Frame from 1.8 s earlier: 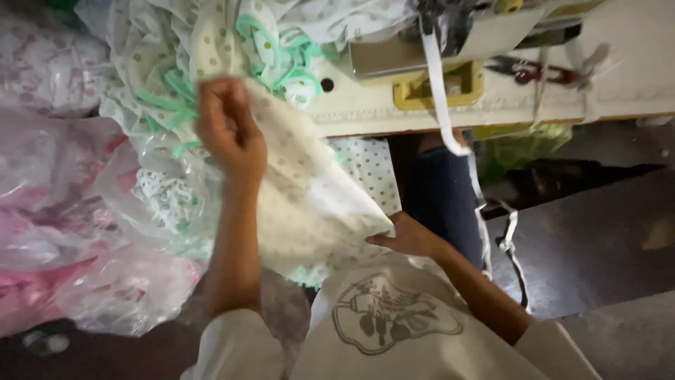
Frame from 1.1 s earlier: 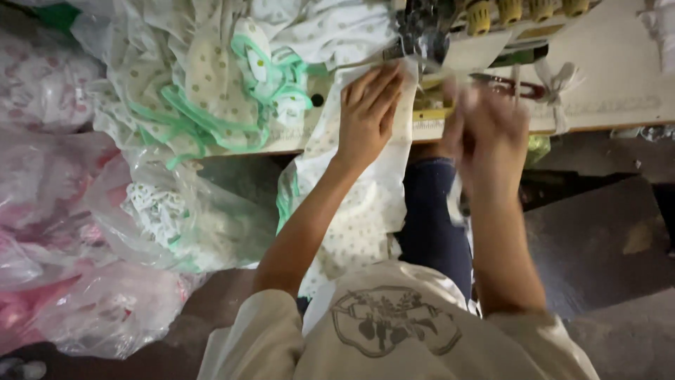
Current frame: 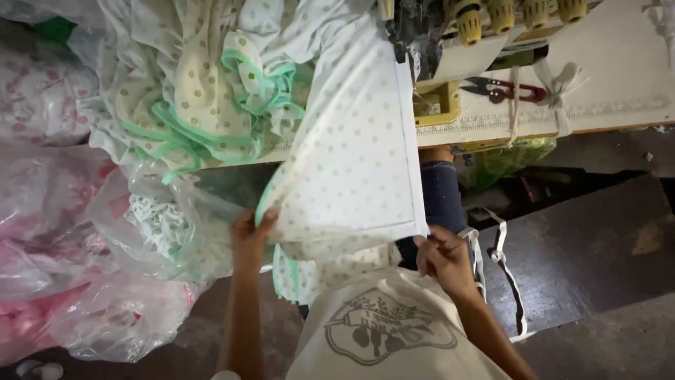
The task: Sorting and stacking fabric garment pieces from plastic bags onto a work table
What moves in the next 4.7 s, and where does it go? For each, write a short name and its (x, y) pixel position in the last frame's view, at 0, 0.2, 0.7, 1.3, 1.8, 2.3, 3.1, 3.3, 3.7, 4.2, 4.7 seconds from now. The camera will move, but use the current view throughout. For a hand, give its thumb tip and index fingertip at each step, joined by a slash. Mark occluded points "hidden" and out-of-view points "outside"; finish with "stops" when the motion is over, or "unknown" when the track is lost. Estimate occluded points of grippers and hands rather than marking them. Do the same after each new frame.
white elastic strip: (416, 179) (414, 163) (410, 94) (414, 126) (407, 155) (402, 90) (390, 180) (436, 187) (412, 179) (412, 179) (417, 115)
dotted fabric piece with green trim: (348, 158) (339, 154) (315, 97) (315, 100) (326, 132) (292, 77) (270, 42) stops
dotted fabric piece with green trim: hidden hidden (334, 239) (334, 239) (334, 239) (334, 239) (334, 225) (339, 228) (343, 224) (308, 186) (346, 188)
left hand: (272, 212)/(266, 220) (248, 192)/(241, 200) (191, 72)/(181, 76) (324, 168)/(306, 162) (256, 185)/(256, 199) (212, 101)/(209, 116) (346, 163)/(350, 164) (350, 159)/(354, 159) (354, 164)/(357, 164) (262, 91)/(266, 82) (385, 104)/(394, 86)
right hand: (418, 238)/(412, 234) (415, 215)/(410, 202) (406, 119)/(405, 106) (417, 171)/(426, 155) (414, 210)/(405, 203) (407, 114)/(401, 108) (476, 251)/(463, 249) (482, 263)/(484, 270) (454, 224)/(456, 217) (360, 261)/(368, 258) (426, 108)/(421, 115)

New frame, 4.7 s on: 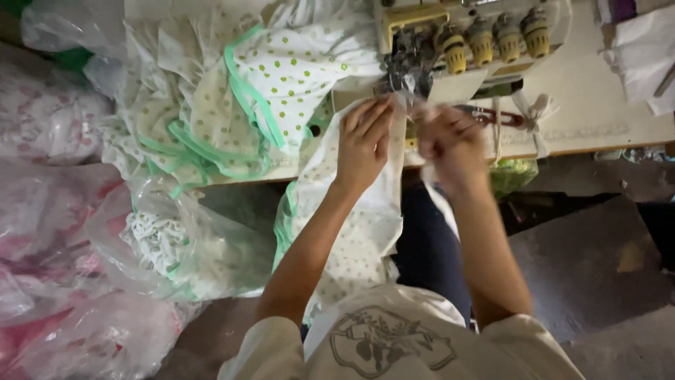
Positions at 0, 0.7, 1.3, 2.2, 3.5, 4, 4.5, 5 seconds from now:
white elastic strip: (422, 121) (407, 187) (414, 173) (415, 178) (409, 97) (418, 164) (422, 179) (434, 192)
dotted fabric piece with green trim: (353, 195) (349, 172) (341, 169) (318, 125) (314, 105) (301, 63) (278, 113) (285, 75)
bunch of dotted green-trimmed garments: (185, 106) (185, 106) (185, 106) (185, 106) (185, 106) (185, 106) (169, 141) (180, 100)
left hand: (387, 121)/(395, 104) (310, 190)/(286, 195) (257, 202)/(253, 218) (231, 171)/(234, 165) (241, 111)/(235, 126) (292, 71)/(269, 42) (264, 118)/(233, 95) (351, 189)/(355, 181)
right hand: (424, 124)/(420, 130) (410, 256)/(407, 252) (414, 242)/(409, 231) (419, 253)/(412, 251) (403, 129)/(406, 120) (442, 256)/(441, 268) (499, 282)/(493, 266) (482, 271)/(485, 258)

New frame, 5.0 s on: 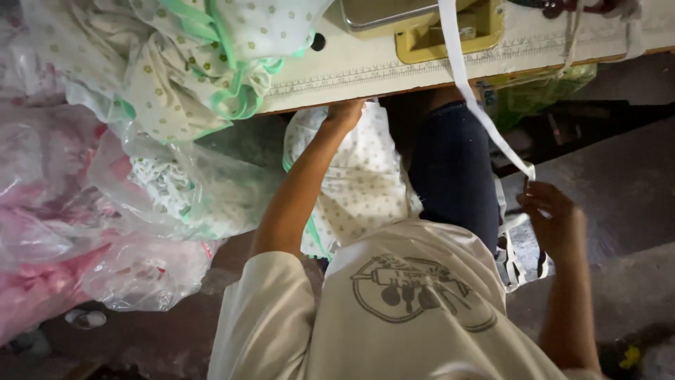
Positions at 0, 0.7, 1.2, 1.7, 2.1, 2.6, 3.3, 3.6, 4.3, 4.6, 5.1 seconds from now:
white elastic strip: (475, 111) (458, 64) (481, 41) (432, 94) (428, 87) (445, 43) (439, 80) (435, 31) outside outside (464, 85)
dotted fabric piece with green trim: (353, 174) (357, 95) (365, 112) (361, 72) (361, 80) (334, 49) (317, 7) (325, 5) (327, 8) outside outside
left hand: (367, 109)/(372, 100) outside outside (331, 84)/(315, 91) (294, 139)/(288, 149) (220, 83)/(216, 95) (244, 113)/(243, 96) (314, 109)/(308, 108) (226, 65)/(222, 80) outside outside
right hand: (517, 199)/(522, 184) (395, 191)/(401, 184) (490, 10)/(466, 27) (436, 194)/(430, 192) (426, 165)/(419, 170) (442, 117)/(443, 91) (444, 178)/(436, 171) (432, 93)/(436, 87) (444, 74)/(440, 67) (432, 5)/outside (492, 208)/(491, 214)

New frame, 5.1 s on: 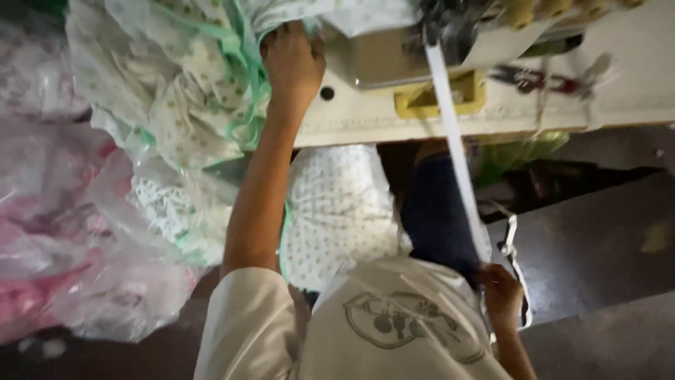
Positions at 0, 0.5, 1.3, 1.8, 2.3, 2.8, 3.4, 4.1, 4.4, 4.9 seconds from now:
white elastic strip: (459, 158) (439, 179) (449, 135) (479, 82) (425, 155) (426, 154) (434, 114) (427, 127) (429, 149) (433, 108)
dotted fabric piece with green trim: (327, 16) (318, 14) (293, 10) (293, 10) hidden hidden hidden hidden hidden hidden
dotted fabric piece with green trim: (337, 211) (343, 221) (355, 156) (368, 172) (373, 127) (361, 139) (345, 101) (327, 80) (352, 117) (336, 93)
left hand: (316, 38)/(303, 43) (366, 153)/(360, 158) (350, 36)/(358, 36) (415, 88)/(422, 74) (361, 129)/(347, 133) (291, 199)/(283, 213) (231, 110)/(227, 122) (315, 165)/(293, 142) (292, 189)/(289, 199) (240, 117)/(236, 130)
right hand: (482, 268)/(481, 273) (507, 252)/(513, 244) (382, 249)/(402, 251) (484, 99)/(464, 98) (424, 243)/(416, 249) (428, 233)/(420, 229) (435, 161)/(432, 144) (430, 182)/(439, 166) (425, 211)/(417, 213) (434, 161)/(426, 154)

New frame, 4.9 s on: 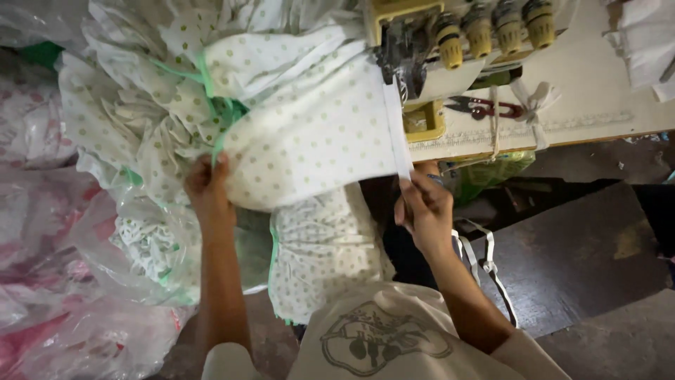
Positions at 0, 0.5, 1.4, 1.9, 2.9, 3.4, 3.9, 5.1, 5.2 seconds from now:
white elastic strip: (399, 135) (396, 137) (417, 177) (417, 177) (400, 171) (392, 169) (403, 153) (402, 166) (405, 166)
dotted fabric piece with green trim: (311, 127) (303, 83) (317, 75) (329, 69) (329, 69) hidden hidden hidden hidden
dotted fabric piece with green trim: (325, 248) (325, 248) (333, 240) (302, 207) (344, 184) (339, 164) (331, 162) (332, 145) (337, 151)
left hand: (225, 152)/(221, 164) (230, 95)/(221, 87) (339, 180)/(344, 180) (243, 121)/(251, 102) (365, 124)/(365, 104) (293, 213)/(285, 219) (238, 195)/(234, 204) (281, 215)/(279, 226) (270, 218)/(267, 232)
right hand: (404, 182)/(397, 176) (402, 181)/(390, 181) (444, 251)/(446, 236) (355, 270)/(361, 263) (409, 238)/(397, 235) (394, 233)/(391, 238) (411, 210)/(407, 195) (408, 225)/(401, 223) (407, 233)/(400, 230)

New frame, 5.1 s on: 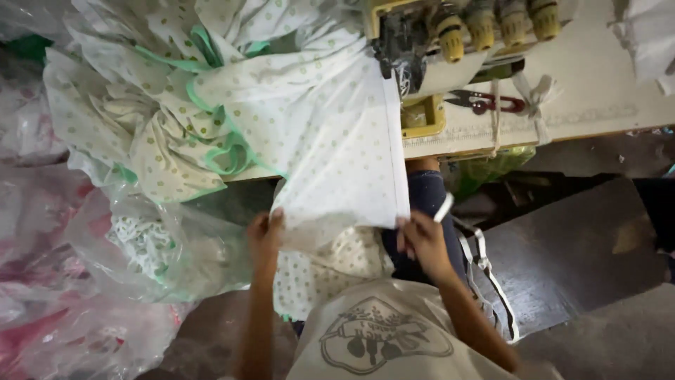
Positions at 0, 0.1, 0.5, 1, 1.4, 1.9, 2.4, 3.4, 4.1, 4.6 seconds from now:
white elastic strip: (399, 158) (401, 158) (396, 129) (385, 123) (440, 134) (182, 261) stops
dotted fabric piece with green trim: (327, 137) (332, 143) (307, 130) (279, 74) (294, 53) (277, 82) stops
bunch of dotted green-trimmed garments: (142, 111) (142, 111) (142, 111) (142, 111) (142, 111) (206, 93) (211, 79) (211, 79) (199, 71) (229, 65)
clear plastic bag of green-trimmed garments: (158, 248) (158, 248) (158, 248) (158, 248) (158, 248) (158, 248) (173, 232) (150, 275) (142, 277) (142, 277)
left hand: (277, 209)/(275, 220) (266, 212)/(263, 226) (221, 157)/(220, 168) (199, 85)/(191, 83) (259, 96)/(235, 73) (117, 108)/(108, 112) (133, 224)/(118, 238) (65, 338)/(75, 333) (58, 215)/(59, 219) (97, 184)/(80, 174)
right hand: (405, 218)/(398, 216) (405, 226)/(397, 223) (403, 172)/(394, 166) (397, 162)/(385, 174) (478, 257)/(478, 255) (241, 131)/(240, 127) (215, 239)/(212, 208) (237, 235)/(241, 218) (87, 169)/(65, 152) (148, 145)/(131, 140)

